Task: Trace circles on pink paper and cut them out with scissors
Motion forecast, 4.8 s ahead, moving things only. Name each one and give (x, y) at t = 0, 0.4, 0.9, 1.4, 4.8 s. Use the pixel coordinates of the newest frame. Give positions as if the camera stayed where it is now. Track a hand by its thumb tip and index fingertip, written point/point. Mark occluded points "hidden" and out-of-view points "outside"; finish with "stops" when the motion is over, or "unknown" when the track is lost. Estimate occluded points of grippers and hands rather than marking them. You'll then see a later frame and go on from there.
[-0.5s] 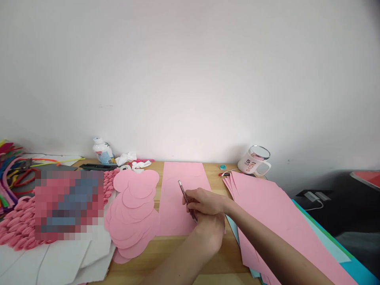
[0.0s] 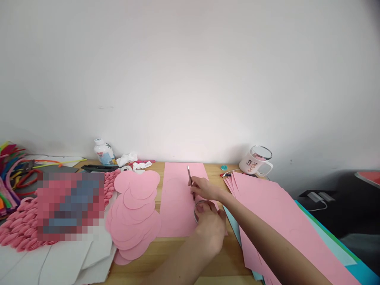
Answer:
pencil: (191, 182) (211, 183) (220, 211) (213, 207) (162, 187)
metal ring: (200, 212) (200, 211) (207, 214) (205, 221) (219, 186)
left hand: (213, 236)/(215, 212) (207, 231)/(216, 216) (198, 212)/(205, 216) (182, 209)/(189, 208) (185, 230)/(187, 232)
right hand: (193, 189)/(190, 188) (211, 187)/(210, 187) (222, 216)/(216, 213) (217, 210)/(213, 209) (240, 242)/(221, 222)

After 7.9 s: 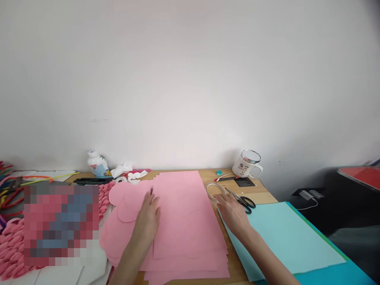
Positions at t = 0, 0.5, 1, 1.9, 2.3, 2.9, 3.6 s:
black-handled scissors: (242, 201) (235, 195) (237, 199) (223, 191) (214, 182) (215, 185) (210, 190)
left hand: (154, 208)/(158, 199) (171, 216)/(169, 199) (171, 209)/(169, 201) (171, 213)/(165, 199) (171, 211)/(165, 197) (170, 211)/(164, 199) (170, 211)/(167, 200)
right hand: (223, 206)/(215, 204) (243, 201)/(234, 197) (250, 201)/(244, 201) (228, 193)/(225, 189) (211, 182)/(211, 178) (211, 182)/(211, 181) (202, 193)/(207, 186)

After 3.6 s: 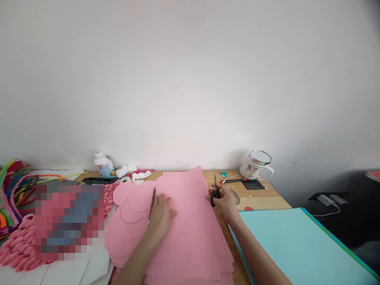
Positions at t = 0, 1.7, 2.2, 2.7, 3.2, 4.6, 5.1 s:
black-handled scissors: (214, 192) (234, 154) (206, 178) (187, 205) (194, 198) (198, 193) (200, 189)
pink sheet with traced circles: (189, 215) (178, 156) (171, 151) (165, 151) (170, 158) (170, 181) (167, 184)
left hand: (173, 212)/(170, 201) (182, 190)/(178, 185) (172, 175)/(167, 167) (170, 174)/(169, 170) (186, 183)/(182, 181) (187, 187)/(186, 197) (186, 191)/(182, 184)
right hand: (206, 195)/(212, 187) (219, 152)/(227, 152) (198, 177)/(198, 174) (175, 212)/(179, 207) (184, 201)/(185, 197) (187, 197)/(191, 199) (187, 195)/(193, 197)

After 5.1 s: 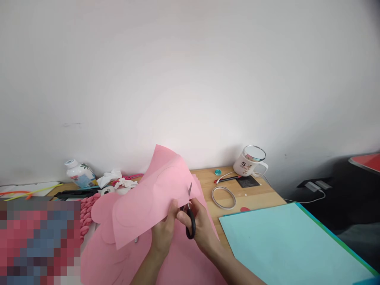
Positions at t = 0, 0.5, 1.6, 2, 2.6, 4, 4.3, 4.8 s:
black-handled scissors: (189, 211) (184, 218) (188, 217) stops
pink sheet with traced circles: (154, 196) (150, 202) stops
left hand: (176, 203)/(172, 193) (171, 211)/(172, 209) (177, 216)/(177, 213) (178, 215)/(179, 220) (178, 219)/(177, 214) (179, 218)/(184, 223) (177, 216)/(182, 231) (178, 215)/(180, 235)
right hand: (175, 213)/(184, 212) (170, 222)/(183, 221) (175, 219)/(185, 218) (173, 219)/(186, 219) (173, 218)/(192, 221) (176, 215)/(189, 221) (174, 216)/(185, 220) (172, 218)/(180, 219)

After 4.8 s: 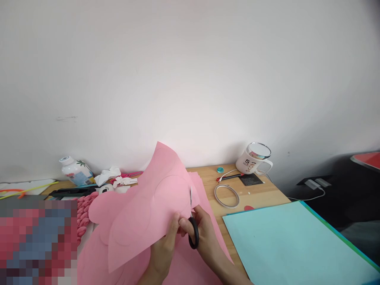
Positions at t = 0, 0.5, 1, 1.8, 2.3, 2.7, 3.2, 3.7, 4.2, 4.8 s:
pink sheet with traced circles: (152, 204) (150, 205) (150, 205) (148, 205) (144, 210) (143, 211) (142, 212) (142, 211) (141, 207) (142, 205)
left hand: (181, 215)/(184, 236) (178, 217)/(172, 209) (179, 215)/(176, 208) (181, 214)/(186, 233) (176, 215)/(178, 230) (179, 217)/(174, 207) (179, 215)/(174, 209) (179, 215)/(180, 219) (178, 214)/(178, 231) (176, 213)/(169, 202)
right hand: (176, 218)/(184, 219) (176, 223)/(194, 226) (178, 219)/(195, 229) (177, 219)/(187, 233) (173, 226)/(179, 222) (176, 226)/(179, 215) (175, 228)/(189, 220) (177, 227)/(184, 221) (173, 225)/(187, 222) (178, 228)/(185, 216)

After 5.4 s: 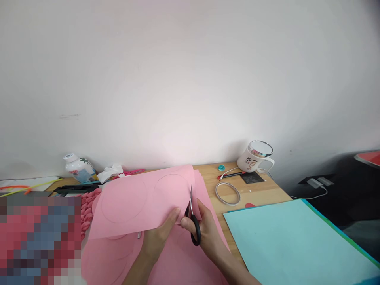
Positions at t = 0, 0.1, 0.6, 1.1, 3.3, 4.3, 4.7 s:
left hand: (177, 208)/(176, 207) (178, 208)/(179, 217) (173, 209)/(170, 201) (172, 207)/(166, 195) stops

